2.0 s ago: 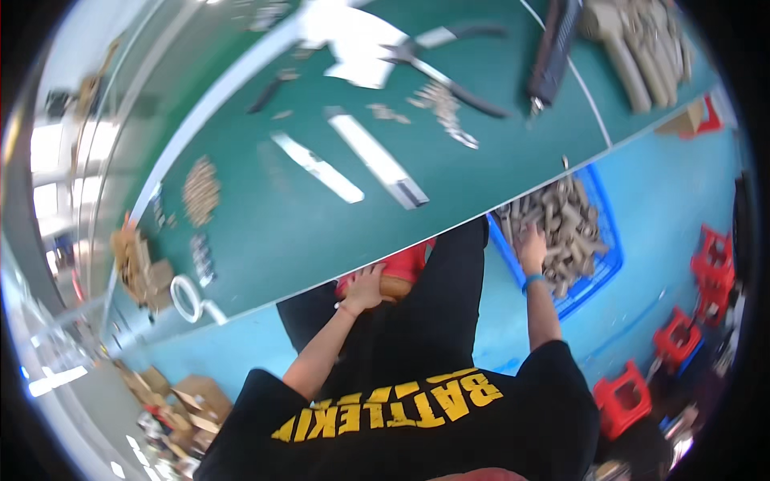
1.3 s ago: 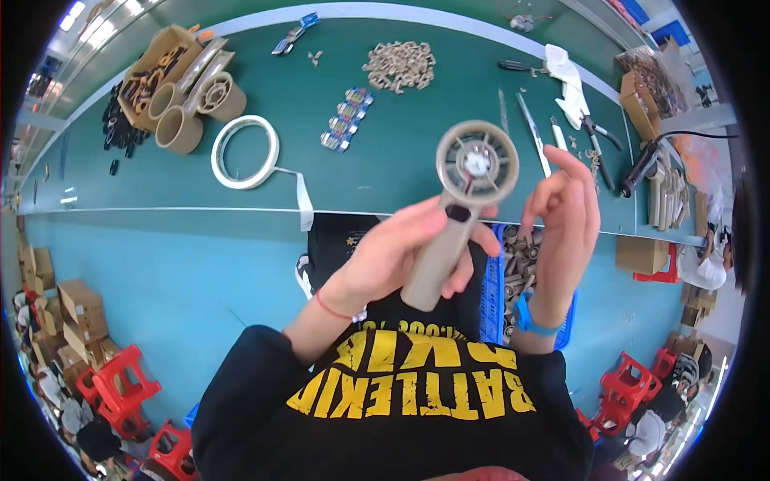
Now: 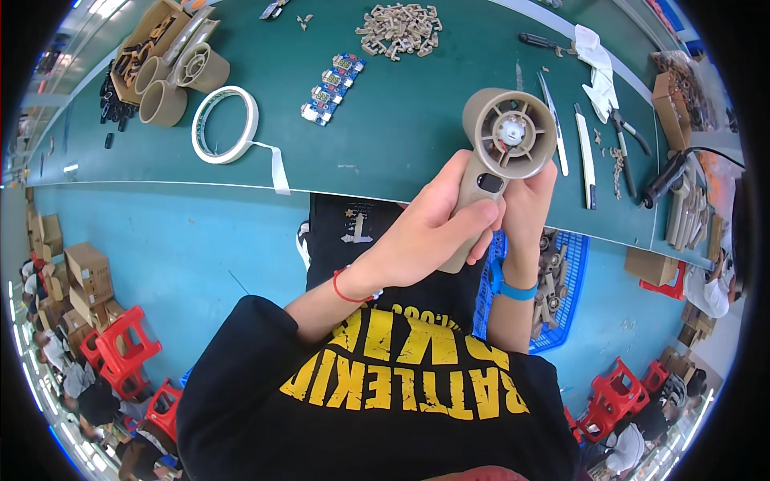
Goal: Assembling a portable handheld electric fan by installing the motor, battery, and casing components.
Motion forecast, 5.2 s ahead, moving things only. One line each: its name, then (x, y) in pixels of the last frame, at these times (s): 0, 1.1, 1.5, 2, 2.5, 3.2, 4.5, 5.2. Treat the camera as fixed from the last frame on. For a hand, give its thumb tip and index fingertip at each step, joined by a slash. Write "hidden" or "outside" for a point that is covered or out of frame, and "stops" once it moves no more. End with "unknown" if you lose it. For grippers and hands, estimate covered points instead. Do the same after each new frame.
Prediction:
beige handheld fan: (487, 183) (486, 158) (486, 158) (486, 162) (492, 160) (491, 164) (488, 159) (490, 166)
left hand: (491, 201)/(501, 180) (481, 172)/(506, 149) (481, 175)/(508, 162) (482, 179)/(504, 176) (484, 177)/(507, 157) (482, 177)/(511, 154) (484, 174)/(510, 160) (489, 182)/(508, 170)
right hand: (500, 144)/(496, 122) (512, 152)/(462, 113) (511, 157)/(466, 113) (519, 160)/(459, 123) (519, 164)/(467, 117) (517, 164)/(472, 119) (522, 162)/(467, 120) (525, 165)/(467, 123)

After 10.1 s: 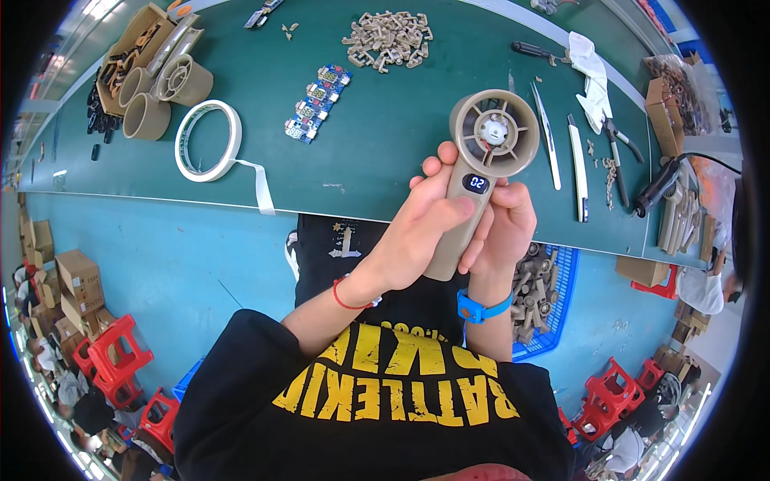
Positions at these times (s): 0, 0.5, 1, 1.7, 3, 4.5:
beige handheld fan: (474, 185) (473, 184) (472, 182) (472, 172) (507, 196) (600, 256)
left hand: (468, 200)/(497, 185) (483, 210)/(500, 183) (481, 209)/(498, 184) (481, 198)/(502, 183) (466, 216)/(504, 255) (490, 215)/(504, 208)
right hand: (506, 185)/(454, 141) (503, 186)/(455, 139) (502, 186)/(454, 136) (499, 178)/(462, 135) (544, 196)/(499, 161) (601, 265)/(607, 216)

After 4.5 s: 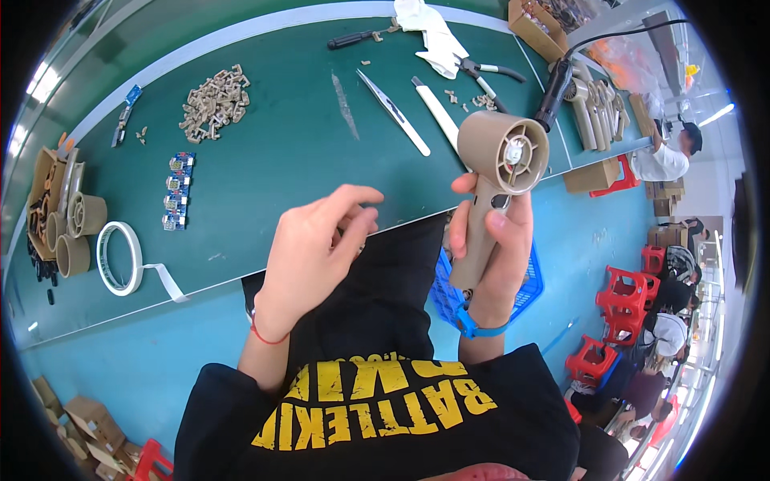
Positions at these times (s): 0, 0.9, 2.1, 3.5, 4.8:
beige handheld fan: (496, 198) (512, 189) (583, 117) stops
beige handheld fan: hidden hidden hidden (495, 248) (317, 136)
left hand: (363, 217)/(375, 203) (344, 214)/(361, 198) (322, 217)/(336, 206) (367, 226)/(366, 215) outside
right hand: (499, 207)/(490, 154) (511, 193)/(521, 145) (583, 139)/(602, 130) (494, 242)/(482, 235) (315, 153)/(334, 146)

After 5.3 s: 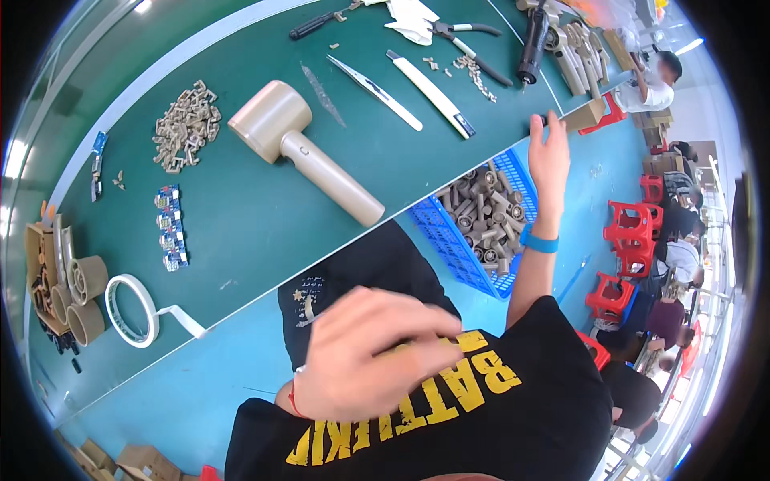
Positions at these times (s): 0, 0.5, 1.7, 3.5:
beige handheld fan: (301, 150) (301, 150) (315, 144) (373, 110)
left hand: (417, 347)/(446, 355) (257, 208)/(255, 198) (273, 211)/(271, 197) (283, 202)/(284, 190)
right hand: (535, 117)/(552, 108) (479, 97)/(480, 76) (324, 168)/(312, 164) (397, 96)/(332, 100)

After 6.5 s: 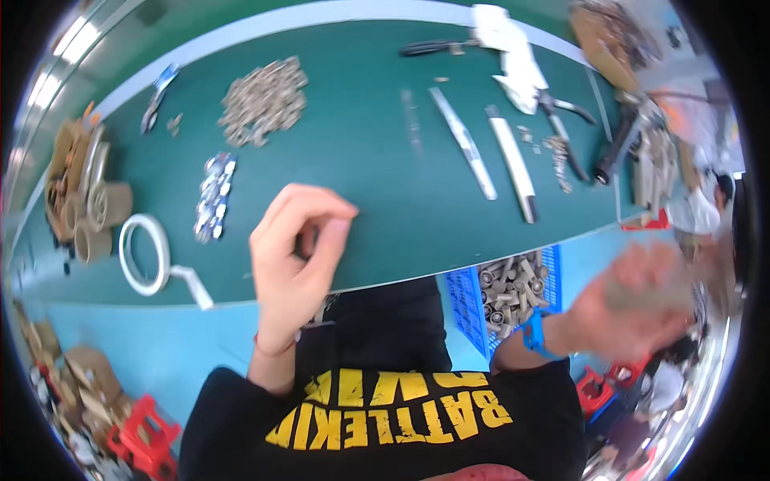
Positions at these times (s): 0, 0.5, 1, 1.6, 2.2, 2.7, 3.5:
beige handheld fan: (668, 295) (654, 279) (688, 358) (651, 145) (625, 162) (628, 155) (618, 161)
left hand: (333, 221)/(339, 215) (325, 219)/(331, 218) (318, 217)/(324, 215) (317, 212)/(324, 211) (317, 212)/(325, 211) (313, 212)/(322, 213) (308, 209)/(315, 207)
right hand: (668, 326)/(678, 270) (659, 297)/(661, 248) (683, 371)/(706, 330) (647, 146)/(655, 148) (623, 177)/(639, 163) (628, 169)/(641, 157) (642, 173)/(658, 170)

